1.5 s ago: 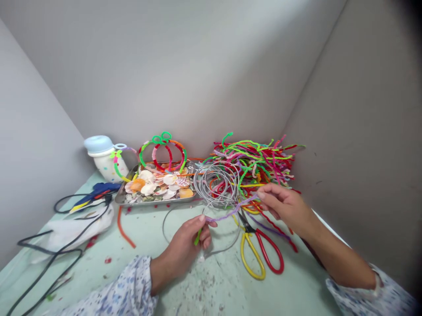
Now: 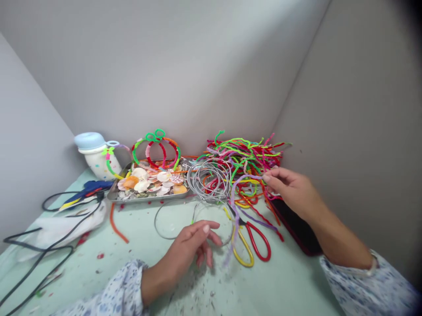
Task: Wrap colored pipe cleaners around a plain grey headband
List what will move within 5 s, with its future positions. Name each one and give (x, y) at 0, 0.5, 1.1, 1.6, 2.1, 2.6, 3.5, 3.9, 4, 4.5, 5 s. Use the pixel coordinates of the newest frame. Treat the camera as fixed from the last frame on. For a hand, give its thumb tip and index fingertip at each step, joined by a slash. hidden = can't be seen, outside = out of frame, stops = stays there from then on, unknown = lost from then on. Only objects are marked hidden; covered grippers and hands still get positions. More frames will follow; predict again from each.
purple pipe cleaner: (233, 197) (224, 198) (227, 198) (228, 197) (229, 200) (231, 198) (230, 199) (230, 198) (230, 198) (229, 196) (221, 195)
left hand: (212, 225)/(221, 228) (218, 235)/(222, 244) (216, 232)/(219, 241) (217, 236)/(215, 244) (223, 249)/(214, 254) (218, 239)/(216, 248) (212, 251)/(210, 254) (216, 240)/(220, 249) (215, 234)/(222, 244) (224, 242)/(217, 247) (224, 244)/(221, 253)
right hand: (263, 176)/(263, 181) (242, 196)/(241, 197) (224, 213)/(222, 223) (224, 212)/(222, 222) (225, 217)/(222, 227) (226, 214)/(224, 223) (224, 217)/(222, 226) (227, 214)/(223, 222) (226, 214)/(223, 223) (224, 216)/(222, 226) (219, 221)/(221, 235)

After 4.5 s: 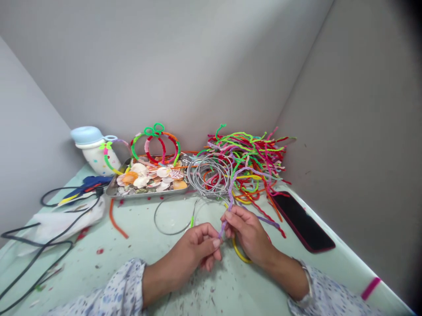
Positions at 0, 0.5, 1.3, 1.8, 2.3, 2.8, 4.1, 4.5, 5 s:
purple pipe cleaner: (230, 191) (223, 191) (249, 190) (230, 201) (242, 204) (237, 204) (228, 215) (218, 231) (218, 242)
left hand: (225, 238)/(218, 243) (225, 241)/(221, 249) (224, 236)/(224, 248) (220, 232)/(227, 243) (225, 235)/(226, 245) (226, 238)/(227, 243) (224, 236)/(226, 249) (222, 234)/(223, 245) (223, 241)/(221, 250)
right hand: (225, 212)/(223, 221) (220, 217)/(222, 231) (230, 204)/(233, 215) (219, 216)/(222, 225) (226, 206)/(224, 217) (219, 210)/(225, 224) (229, 202)/(228, 208) (218, 218)/(220, 222) (226, 209)/(226, 208)

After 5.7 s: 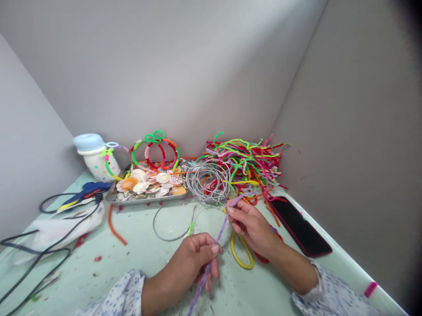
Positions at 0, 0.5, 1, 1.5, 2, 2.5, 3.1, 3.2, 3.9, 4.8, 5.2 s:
purple pipe cleaner: (215, 246) (214, 249) (214, 248) (213, 249) (215, 252) (219, 251) (222, 248) (221, 248) (221, 244) (239, 209) (241, 206)
left hand: (221, 245)/(218, 255) (221, 248)/(217, 257) (219, 246)/(216, 257) (221, 246)/(216, 256) (222, 249)/(217, 259) (223, 254)/(219, 263) (223, 252)/(217, 261) (223, 252)/(217, 260) (224, 251)/(219, 259) (220, 240)/(224, 256) (214, 234)/(223, 251)
right hand: (228, 207)/(228, 209) (234, 198)/(236, 204) (250, 185)/(249, 189) (252, 184)/(256, 190) (250, 189)/(244, 177) (252, 187)/(247, 187) (260, 183)/(267, 191) (260, 184)/(267, 191) (242, 192)/(237, 191) (254, 179)/(252, 185) (258, 176)/(256, 182)

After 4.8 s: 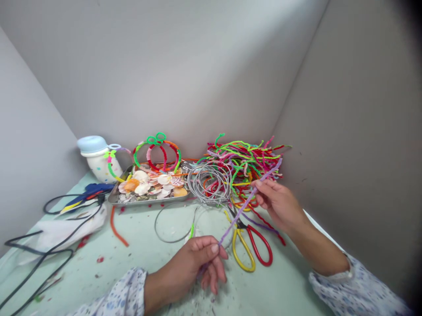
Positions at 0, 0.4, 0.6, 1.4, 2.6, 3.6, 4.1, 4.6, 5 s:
purple pipe cleaner: (241, 212) (243, 209) (246, 205) (245, 203) (276, 194) (302, 208) (295, 232) (289, 238) (285, 242)
grey headband with green-wrapped end: (210, 206) (210, 206) (210, 206) (210, 206) (210, 206) (222, 202) (223, 204) (219, 204) (220, 198)
left hand: (222, 243)/(225, 259) (216, 236)/(225, 254) (215, 236)/(225, 251) (219, 236)/(219, 249) (215, 230)/(215, 245) (210, 226)/(208, 219) (215, 234)/(213, 226) stops
right hand: (255, 182)/(254, 188) (259, 179)/(257, 184) (265, 175)/(263, 179) (265, 175)/(261, 179) (215, 225)/(217, 229) (228, 213)/(226, 216) (220, 223)/(219, 225) (220, 228)/(220, 229) (221, 229)/(220, 229)

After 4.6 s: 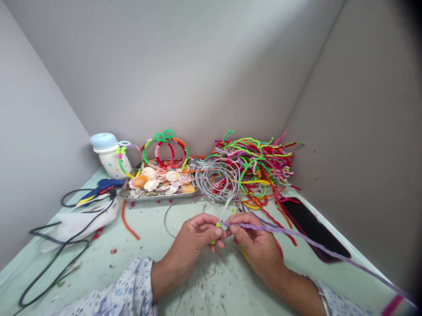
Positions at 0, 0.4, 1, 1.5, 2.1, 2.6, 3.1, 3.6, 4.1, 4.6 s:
purple pipe cleaner: (305, 238) (301, 242) (296, 243) (294, 247) (288, 249) (293, 251) (290, 252) (282, 255) (278, 263) (266, 275)
left hand: (225, 229)/(220, 226) (225, 229)/(221, 225) (225, 229)/(219, 226) (225, 228)/(220, 224) (226, 227)/(219, 224) (226, 229)/(221, 224) (225, 226)/(219, 225) (224, 226)/(220, 226) (226, 230)/(224, 230) (228, 236)/(228, 240)
right hand: (231, 225)/(230, 226) (231, 226)/(230, 226) (230, 228)/(229, 227) (230, 228)/(228, 228) (229, 230)/(227, 228) (229, 228)/(228, 227) (228, 230)/(227, 227) (228, 233)/(227, 231) (232, 235)/(229, 234) (232, 240)/(224, 239)

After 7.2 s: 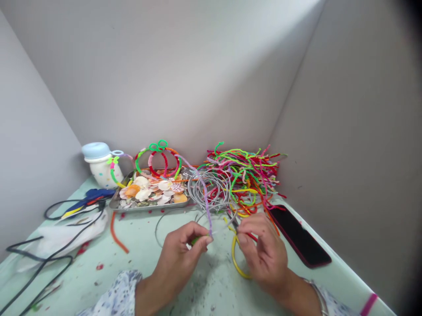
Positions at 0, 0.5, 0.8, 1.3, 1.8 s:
purple pipe cleaner: (204, 185) (201, 201) (212, 206) (217, 205) (217, 202)
grey headband with green-wrapped end: (221, 212) (246, 217) (246, 213) (233, 208) (232, 206)
left hand: (210, 238)/(209, 241) (219, 245)/(215, 248) (219, 248)/(214, 250) (213, 245)/(208, 250) (212, 240)/(209, 245)
right hand: (239, 233)/(235, 230) (223, 244)/(214, 233) (223, 243)/(215, 241) (220, 243)/(216, 250) (220, 241)/(214, 246)

